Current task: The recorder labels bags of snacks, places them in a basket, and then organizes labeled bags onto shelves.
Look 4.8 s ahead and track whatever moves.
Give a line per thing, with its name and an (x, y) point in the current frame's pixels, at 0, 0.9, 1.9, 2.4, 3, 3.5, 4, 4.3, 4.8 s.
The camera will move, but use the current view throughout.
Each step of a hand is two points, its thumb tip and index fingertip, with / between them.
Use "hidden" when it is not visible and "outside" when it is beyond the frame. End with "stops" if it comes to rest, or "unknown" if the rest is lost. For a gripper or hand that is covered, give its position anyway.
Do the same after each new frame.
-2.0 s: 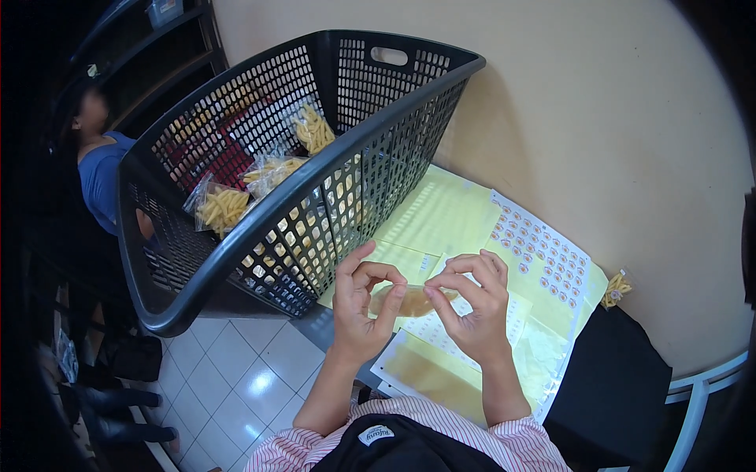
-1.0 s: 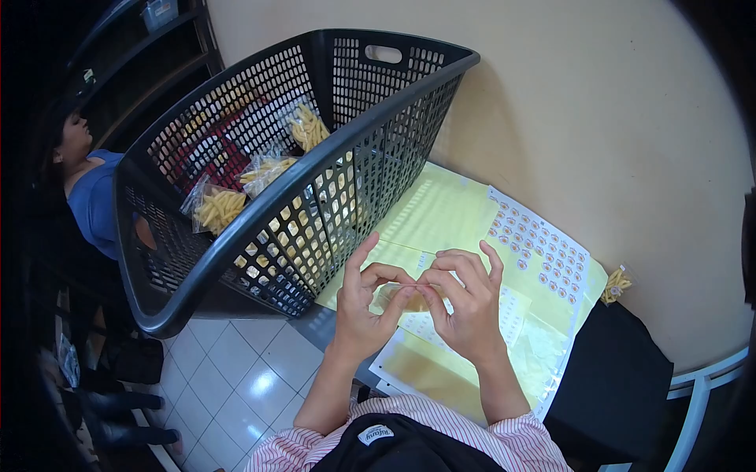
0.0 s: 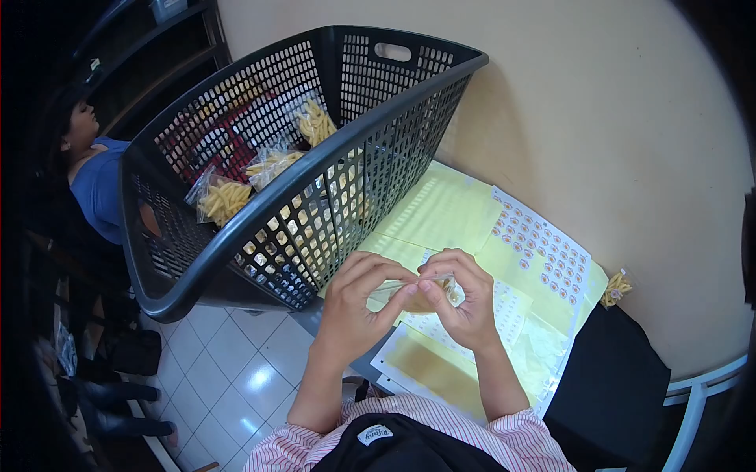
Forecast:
clear bag of yellow snack sticks: (417, 296) (412, 302) (426, 296) (449, 279) (415, 223) (417, 227) (460, 289) stops
left hand: (407, 289)/(406, 277) (399, 290)/(395, 286) (419, 282)/(416, 277) (443, 294)/(449, 238) (407, 203)/(439, 208) (411, 211)/(436, 215) (460, 270)/(480, 282) (462, 277)/(478, 291) (461, 275)/(477, 289)
right hand: (422, 285)/(426, 278) (416, 287)/(420, 281) (429, 277)/(435, 274) (503, 256)/(505, 249) (432, 296)/(444, 272) (533, 313)/(536, 302) (506, 324)/(530, 317) (513, 323)/(528, 313) (515, 324)/(524, 315)

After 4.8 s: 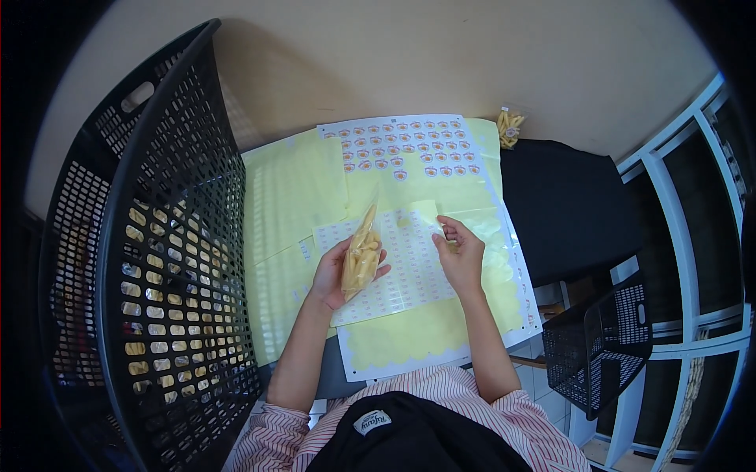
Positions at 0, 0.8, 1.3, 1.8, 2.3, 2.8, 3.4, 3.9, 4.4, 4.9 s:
clear bag of yellow snack sticks: (361, 255) (362, 256) (382, 254) (384, 255) (374, 259) (375, 261) (371, 266) (373, 267) (373, 268) (377, 260)
small white label: hidden hidden (446, 226) (423, 225) (365, 236) (356, 240) (355, 240) (354, 242) (357, 241) (347, 230)
left hand: (349, 238)/(375, 236) (349, 238)/(375, 237) (379, 249)/(369, 227) (387, 254)/(373, 227) (391, 263)/(366, 224) (392, 266)/(367, 225) (393, 269)/(367, 226) (392, 269)/(370, 229) (393, 270)/(370, 231) (383, 259)/(357, 219)
right hand: (437, 237)/(438, 222) (437, 233)/(438, 226) (448, 231)/(450, 228) (430, 228)/(433, 226) (374, 236)/(386, 215) (368, 240)/(386, 213) (371, 238)/(391, 209) (363, 245)/(389, 209) (363, 245)/(390, 209) (471, 202)/(479, 187)

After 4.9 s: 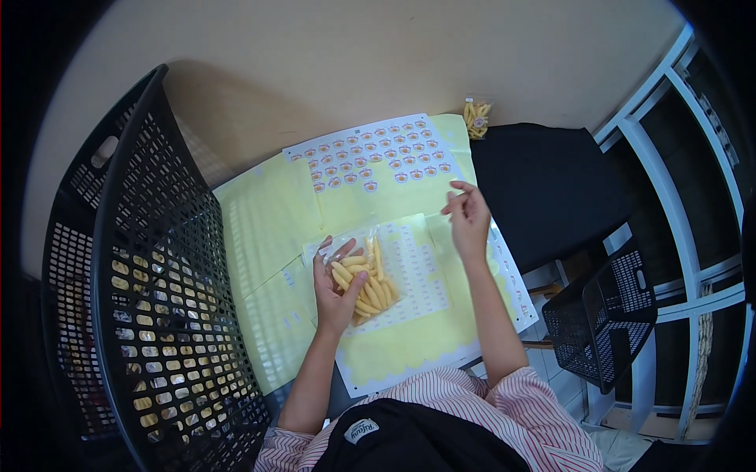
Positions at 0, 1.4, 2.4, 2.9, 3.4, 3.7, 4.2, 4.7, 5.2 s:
round logo sticker: hidden (399, 167) hidden hidden (363, 270) stops
left hand: (365, 274)/(333, 239) (348, 266)/(339, 246) (349, 265)/(339, 244) (350, 265)/(341, 244) (339, 258)/(342, 242) stops
right hand: (446, 202)/(451, 185) (391, 168)/(394, 158) (384, 160)/(385, 159) (383, 163)/(385, 161) (382, 277)/(375, 273) (376, 278)/(366, 270) (380, 278)/(368, 268) (385, 284)/(370, 274) (373, 296)/(360, 258)

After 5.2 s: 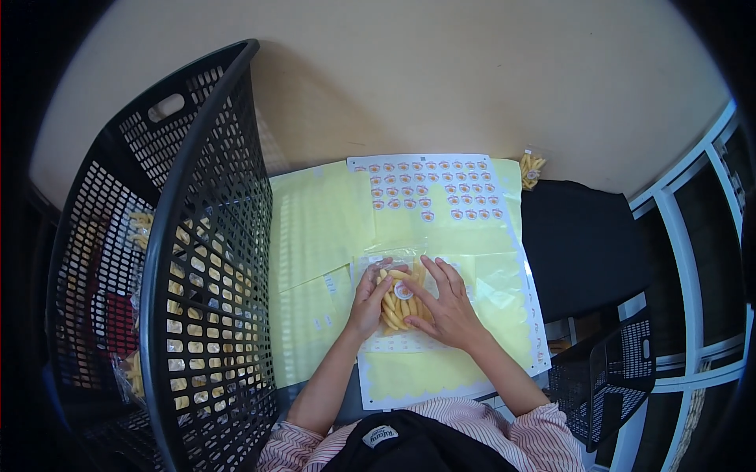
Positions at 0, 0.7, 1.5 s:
clear bag of yellow snack sticks: (399, 295) (445, 318) (519, 181)
round logo sticker: (404, 289) (452, 339) (521, 187)
small white label: (376, 258) (402, 327) (509, 151)
left hand: (389, 277)/(392, 260) (450, 345)/(429, 293) (335, 390)/(307, 383)
right hand: (409, 319)/(407, 282) (460, 351)/(458, 299) (517, 198)/(524, 184)

